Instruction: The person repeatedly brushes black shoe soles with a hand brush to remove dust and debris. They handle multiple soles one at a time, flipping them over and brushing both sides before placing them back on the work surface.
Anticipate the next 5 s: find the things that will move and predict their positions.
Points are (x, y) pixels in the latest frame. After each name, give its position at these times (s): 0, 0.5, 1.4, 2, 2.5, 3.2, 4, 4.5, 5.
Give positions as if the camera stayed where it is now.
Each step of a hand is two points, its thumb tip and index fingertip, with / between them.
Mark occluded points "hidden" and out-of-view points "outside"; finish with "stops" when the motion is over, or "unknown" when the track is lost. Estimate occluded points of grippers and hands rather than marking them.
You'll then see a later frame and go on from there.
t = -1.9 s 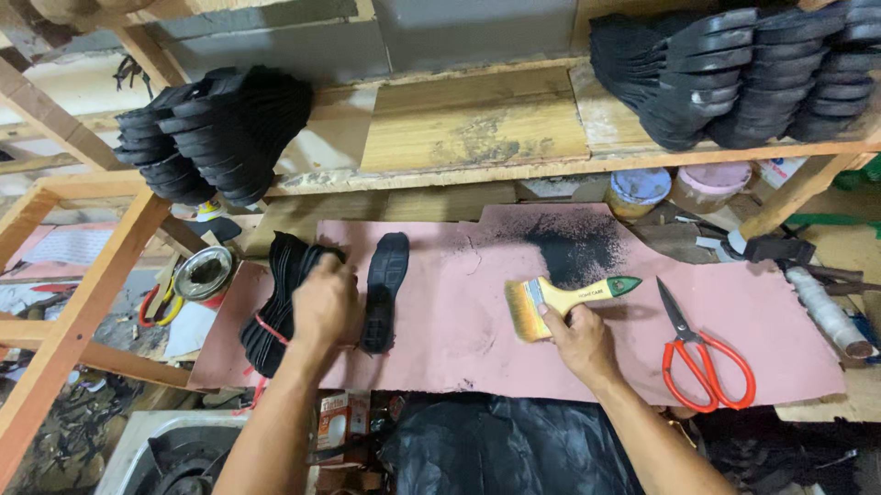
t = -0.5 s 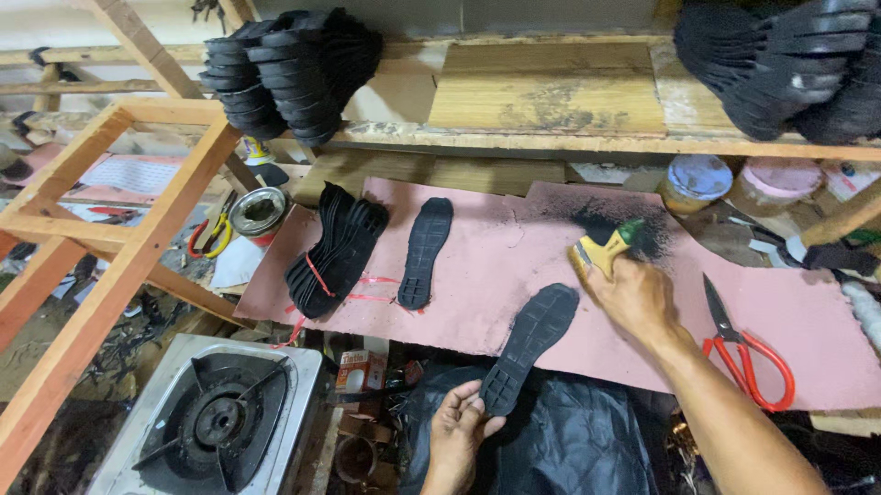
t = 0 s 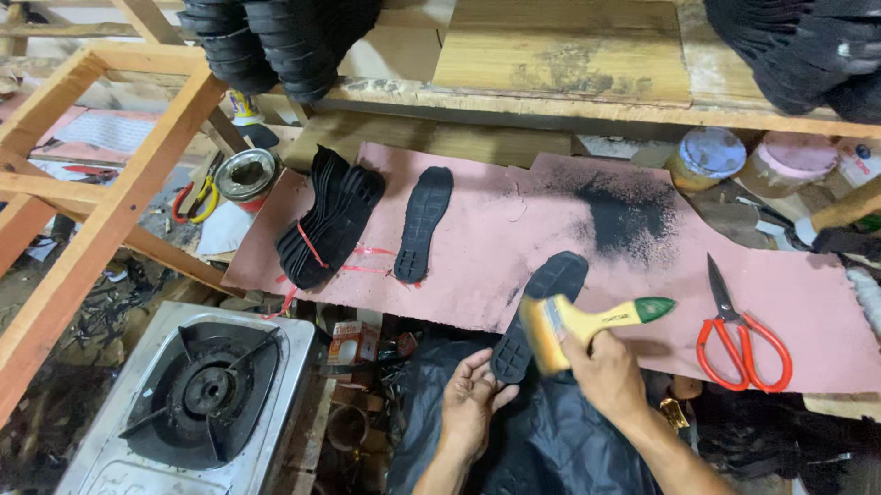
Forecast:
wide paint brush with green-tipped handle: (586, 326) (545, 392) (549, 298) (574, 299) (570, 368) (551, 385) (541, 363) (649, 263) (703, 295)
black shoe sole: (537, 311) (541, 311) (532, 323) (537, 321) (543, 316) (545, 310) (545, 314) (537, 320) (561, 241)
left hand: (490, 374)/(491, 352) (493, 380)/(491, 348) (498, 374)/(485, 347) (495, 376)/(493, 354) (492, 380)/(498, 354) (468, 369)/(495, 351) (500, 363)/(499, 341) (501, 385)/(487, 348) (486, 292)/(493, 280)
right hand: (563, 349)/(579, 361) (535, 400)/(540, 390) (544, 311)/(558, 310) (555, 323)/(577, 341) (548, 390)/(559, 392) (530, 407)/(545, 396) (532, 384)/(551, 375) (623, 278)/(648, 295) (670, 296)/(670, 317)

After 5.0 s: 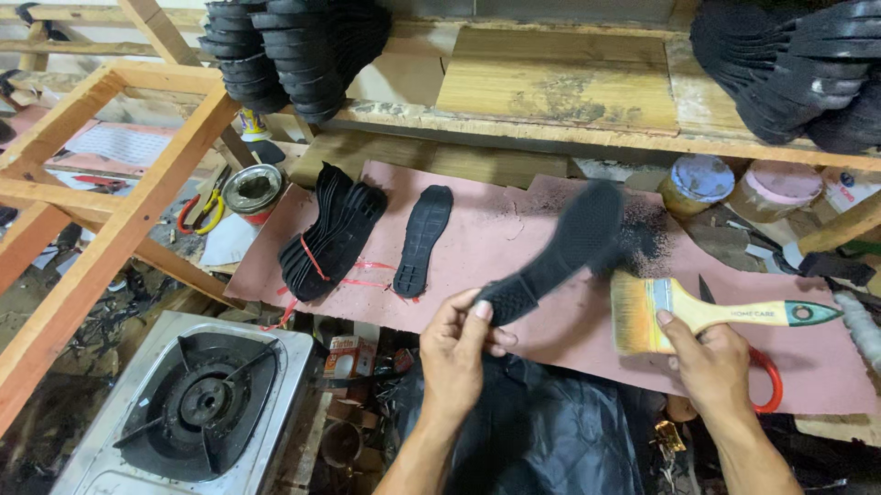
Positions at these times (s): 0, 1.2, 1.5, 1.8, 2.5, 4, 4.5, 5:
wide paint brush with green-tipped handle: (695, 315) (554, 276) (556, 355) (526, 355) (607, 258) (606, 274) stops
black shoe sole: (556, 258) (510, 319) (521, 308) (521, 306) (518, 318) (420, 236) stops
left hand: (483, 307)/(490, 296) (477, 368)/(475, 353) (470, 369)/(479, 354) (472, 368)/(479, 355) (477, 360)/(473, 341) (397, 275)/(400, 265) (422, 288)/(401, 268) (417, 269)/(393, 252)
right hand: (664, 316)/(663, 336) (539, 291)/(555, 308) (534, 369)/(550, 385) (530, 387)/(526, 376) (579, 270)/(585, 283) (581, 278)/(581, 286) (581, 281)/(581, 286) (579, 281)/(585, 297)

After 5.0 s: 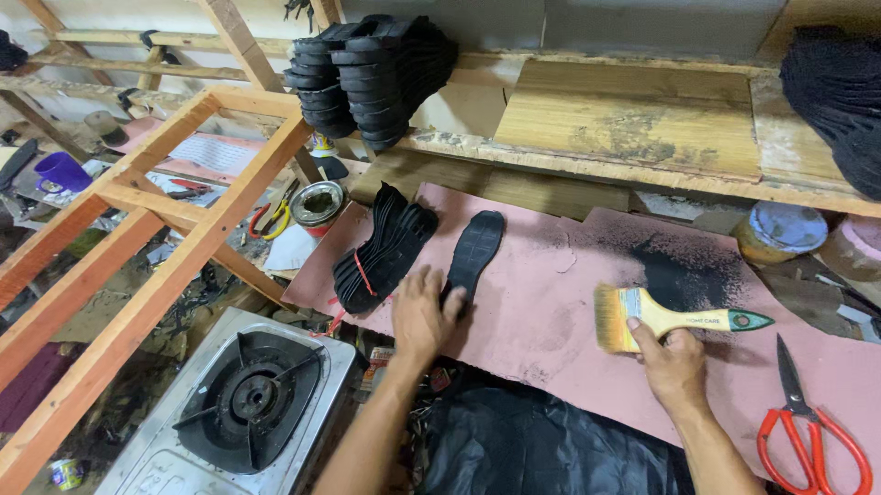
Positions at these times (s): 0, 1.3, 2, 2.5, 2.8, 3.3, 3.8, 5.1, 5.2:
wide paint brush with green-tipped handle: (662, 320) (641, 321) (663, 309) (622, 284) (626, 295) (607, 383) (567, 460) (602, 305) (619, 279)
black shoe sole: hidden hidden (528, 357) (538, 361) (545, 357) (558, 355) (566, 361) (556, 364) (563, 360)
left hand: (460, 293)/(438, 272) (434, 223)/(430, 206) (470, 402)/(468, 385) (485, 412)/(485, 394) (500, 412)/(501, 393) (517, 417)/(520, 396) (518, 414)/(522, 394) (512, 419)/(514, 397) (513, 416)/(513, 394)
right hand: (632, 323)/(637, 340) (618, 325)/(628, 340) (637, 311)/(642, 313) (604, 298)/(618, 300) (598, 303)/(613, 313) (575, 407)/(584, 405) (561, 446)/(569, 423) (582, 322)/(587, 317) (592, 303)/(602, 295)

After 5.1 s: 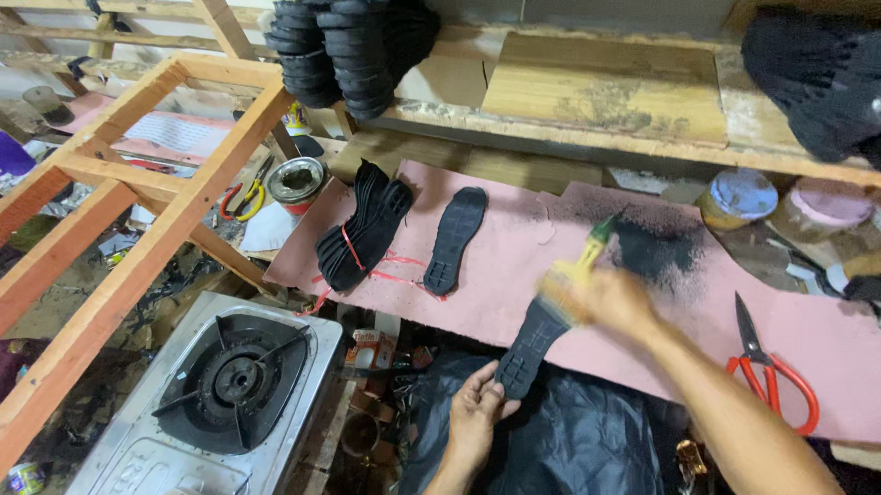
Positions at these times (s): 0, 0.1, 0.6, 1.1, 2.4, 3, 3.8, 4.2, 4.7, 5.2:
wide paint brush with green-tipped handle: (580, 275) (594, 250) (574, 323) (573, 379) (580, 385) (631, 385) (586, 234) (544, 413) (587, 231) (621, 265)
black shoe sole: (537, 334) (543, 330) (544, 330) (547, 331) (546, 333) (533, 298) (534, 322) (537, 321) (537, 321) (500, 301)
left hand: (497, 387)/(497, 367) (497, 385)/(496, 365) (498, 387)/(501, 367) (498, 387)/(502, 366) (503, 387)/(495, 360) (495, 337)/(508, 354) (498, 375)/(496, 361) (488, 378)/(496, 363) (508, 383)/(496, 352) (463, 352)/(474, 340)
right hand: (561, 292)/(565, 287) (570, 273)/(578, 267) (553, 331)/(562, 332) (545, 400)/(551, 396) (566, 401)/(564, 381) (610, 398)/(615, 394) (571, 249)/(580, 264) (535, 430)/(531, 405) (569, 241)/(590, 249) (600, 275)/(602, 281)

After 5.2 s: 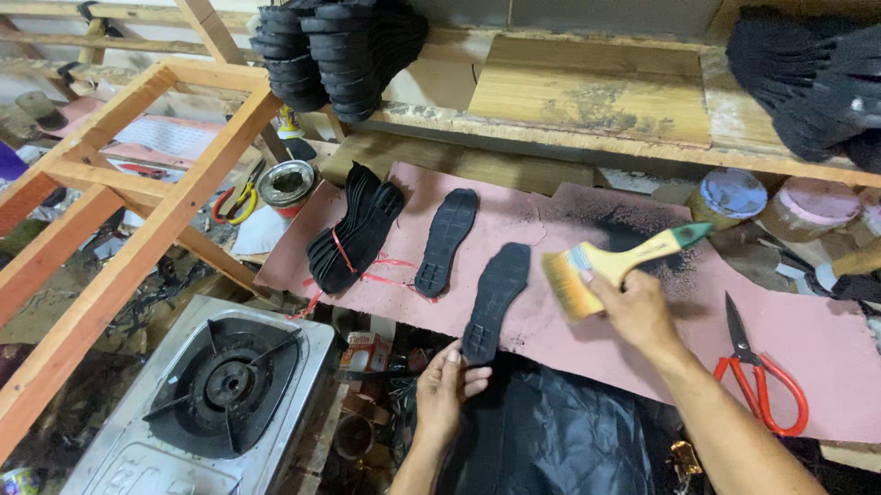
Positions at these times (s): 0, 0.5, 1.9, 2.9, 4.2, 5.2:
wide paint brush with green-tipped handle: (613, 265) (532, 284) (547, 364) (553, 288) (633, 291) (626, 295)
black shoe sole: (493, 302) (506, 332) (522, 326) (513, 337) (446, 235) (445, 237)
left hand: (456, 354)/(467, 342) (473, 383)/(477, 364) (475, 385)/(477, 365) (483, 382)/(480, 361) (447, 280)/(425, 258) (399, 215)/(395, 190)
right hand: (591, 276)/(594, 281) (522, 306)/(521, 291) (524, 381)/(537, 381) (541, 301)/(552, 307) (610, 292)/(615, 297) (601, 298)/(604, 298)

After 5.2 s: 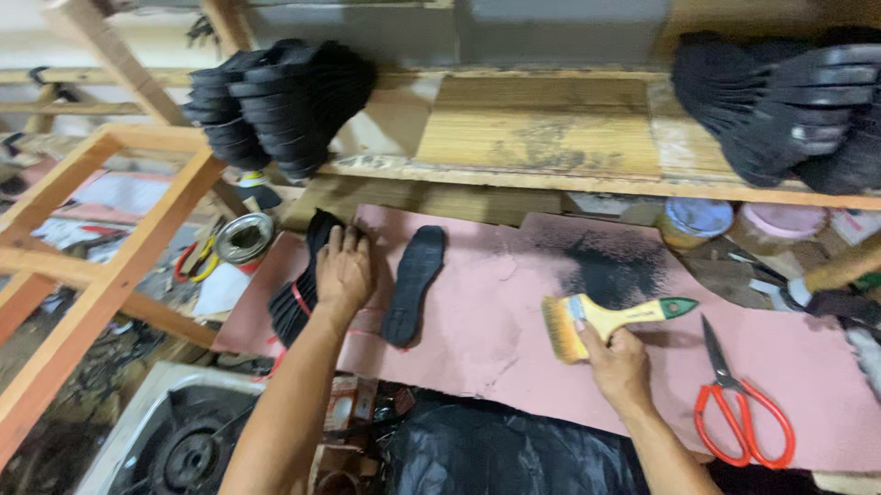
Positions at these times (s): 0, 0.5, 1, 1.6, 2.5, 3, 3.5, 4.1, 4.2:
wide paint brush with green-tipped handle: (606, 320) (598, 323) (602, 318) (507, 341) (529, 450) (527, 451) (544, 419) (531, 416) (553, 404)
black shoe sole: hidden hidden (430, 285) (494, 386) (516, 369) (520, 364) (523, 364) (529, 362) (531, 369)
left hand: (369, 256)/(364, 230) (369, 252)/(373, 239) (380, 338)/(371, 313) (462, 433)/(455, 405) (468, 443)/(470, 415) (441, 426)/(472, 410) (460, 430)/(479, 408) (480, 434)/(480, 408) (479, 437)/(478, 410)
right hand: (580, 325)/(585, 324) (574, 327)/(582, 336) (577, 325)/(586, 329) (503, 366)/(510, 366) (511, 461)/(514, 443) (515, 460)/(535, 454) (518, 462)/(525, 446) (522, 422)/(534, 405) (529, 427)/(536, 419)

